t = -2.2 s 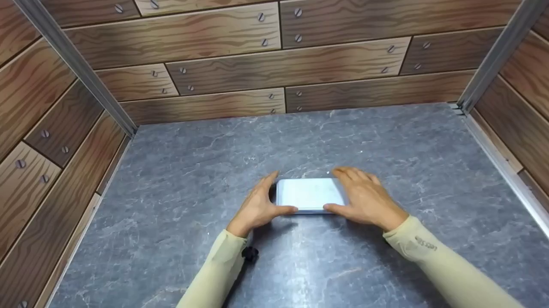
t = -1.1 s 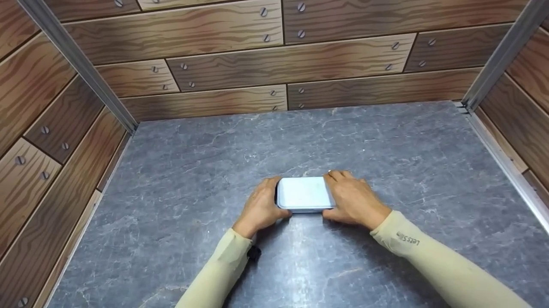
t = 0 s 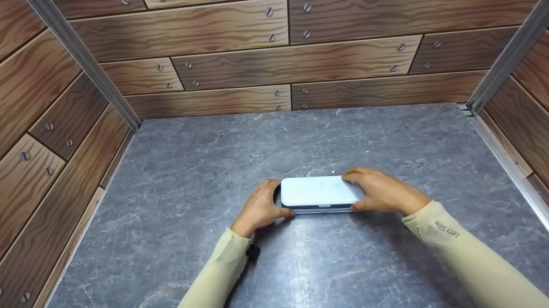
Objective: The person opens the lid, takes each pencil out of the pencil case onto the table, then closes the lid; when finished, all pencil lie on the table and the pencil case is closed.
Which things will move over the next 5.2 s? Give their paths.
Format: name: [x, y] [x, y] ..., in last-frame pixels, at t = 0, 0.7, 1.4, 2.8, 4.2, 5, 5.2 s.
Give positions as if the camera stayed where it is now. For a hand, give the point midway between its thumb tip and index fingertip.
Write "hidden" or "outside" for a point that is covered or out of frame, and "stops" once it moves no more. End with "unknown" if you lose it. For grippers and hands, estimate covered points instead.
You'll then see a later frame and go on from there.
light blue pencil case with hinged lid: [322, 194] [321, 189] [321, 183] stops
teal pencil: hidden hidden hidden [314, 189] [375, 163] [378, 194] [375, 196]
right hand: [352, 195] [360, 165] [357, 152] [340, 193] [388, 179] [384, 205] [383, 208]

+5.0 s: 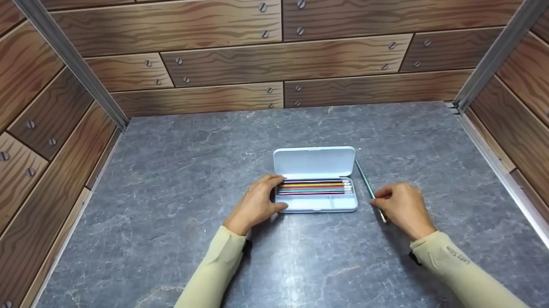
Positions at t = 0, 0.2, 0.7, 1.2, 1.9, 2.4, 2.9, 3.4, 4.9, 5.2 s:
teal pencil: [316, 191] [316, 191] [316, 191] [316, 191] [316, 191] [314, 188] [314, 188] [317, 183] [378, 181] [377, 186]
right hand: [377, 201] [376, 204] [373, 201] [347, 185] [332, 193] [332, 192] [331, 192] [341, 190] [388, 191] [385, 195]

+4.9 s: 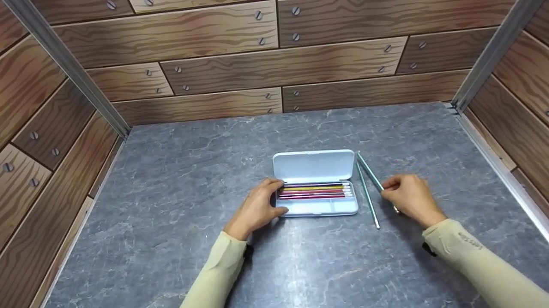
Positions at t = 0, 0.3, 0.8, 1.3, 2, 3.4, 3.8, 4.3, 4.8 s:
teal pencil: [378, 183] [377, 189] [373, 192] stops
red pencil: [316, 194] [316, 194] [316, 194] [316, 194] [316, 194] [315, 194] [315, 194] [319, 186] [362, 159]
right hand: [388, 193] [385, 197] [382, 201] [381, 202] [357, 176] [339, 196] [339, 197] [347, 190] [380, 173]

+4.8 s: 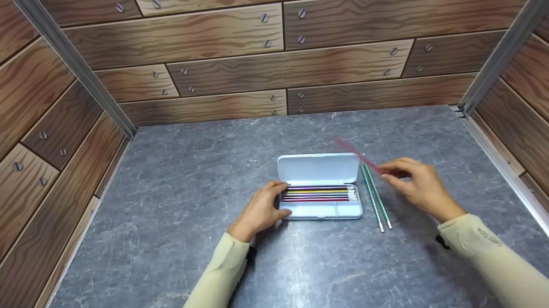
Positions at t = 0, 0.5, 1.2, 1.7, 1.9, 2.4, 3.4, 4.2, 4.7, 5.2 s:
red pencil: [367, 162] [386, 176] [383, 193] stops
black pencil: hidden hidden hidden hidden hidden hidden hidden [317, 191] [322, 189] [356, 161]
right hand: [385, 177] [398, 194] [391, 209] [391, 210] [391, 205] [359, 187] [341, 195] [340, 198] [345, 195] [374, 172]

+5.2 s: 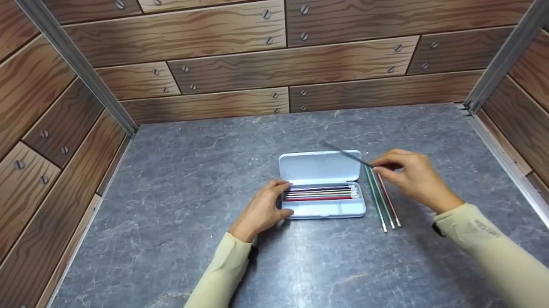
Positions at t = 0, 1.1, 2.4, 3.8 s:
black pencil: [359, 160] [398, 178] [392, 191] [392, 191]
right hand: [378, 172] [409, 193] [401, 209] [341, 195]

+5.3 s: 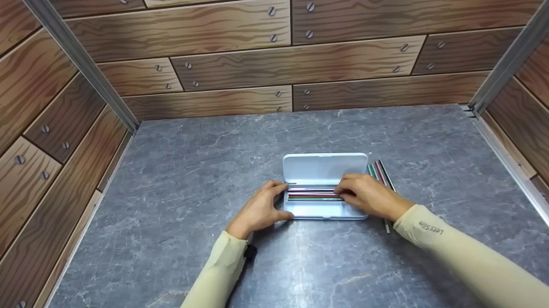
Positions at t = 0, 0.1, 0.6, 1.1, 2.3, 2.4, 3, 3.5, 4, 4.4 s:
red pencil: [324, 196] [325, 194] [334, 185] [366, 175] [411, 190] [409, 191] [401, 190] stops
right hand: [344, 199] [344, 198] [353, 194] [381, 188] [418, 202] [416, 203] [407, 202] [389, 182] [342, 194] [342, 197]

